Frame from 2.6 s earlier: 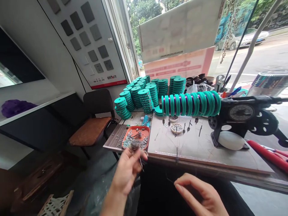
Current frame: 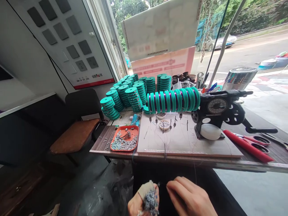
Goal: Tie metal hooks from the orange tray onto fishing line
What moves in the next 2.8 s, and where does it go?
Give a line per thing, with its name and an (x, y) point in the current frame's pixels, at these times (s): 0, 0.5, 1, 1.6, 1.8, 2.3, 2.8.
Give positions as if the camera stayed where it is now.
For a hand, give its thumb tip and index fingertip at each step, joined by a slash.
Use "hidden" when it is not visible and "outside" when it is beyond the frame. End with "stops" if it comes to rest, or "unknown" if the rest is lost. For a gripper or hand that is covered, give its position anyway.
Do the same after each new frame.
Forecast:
bunch of small gray metal fittings on wires: hidden (140, 172) (128, 133) stops
thin fishing line: (166, 187) (171, 197) (167, 187) (161, 192) (161, 191) (163, 186) (162, 187)
right hand: (172, 187)/(167, 189) (169, 199)/outside (172, 187)/(169, 191) (166, 191)/(163, 195) (165, 190)/(163, 195) (169, 184)/(167, 191) (169, 186)/(169, 194)

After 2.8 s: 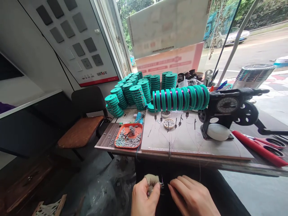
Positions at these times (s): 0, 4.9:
left hand: (160, 180)/(160, 190) (116, 135)/(117, 133)

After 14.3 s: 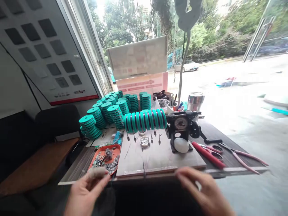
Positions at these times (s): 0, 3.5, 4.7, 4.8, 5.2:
left hand: (108, 174)/(105, 170) outside outside outside outside
right hand: (173, 176)/(169, 177) outside unknown

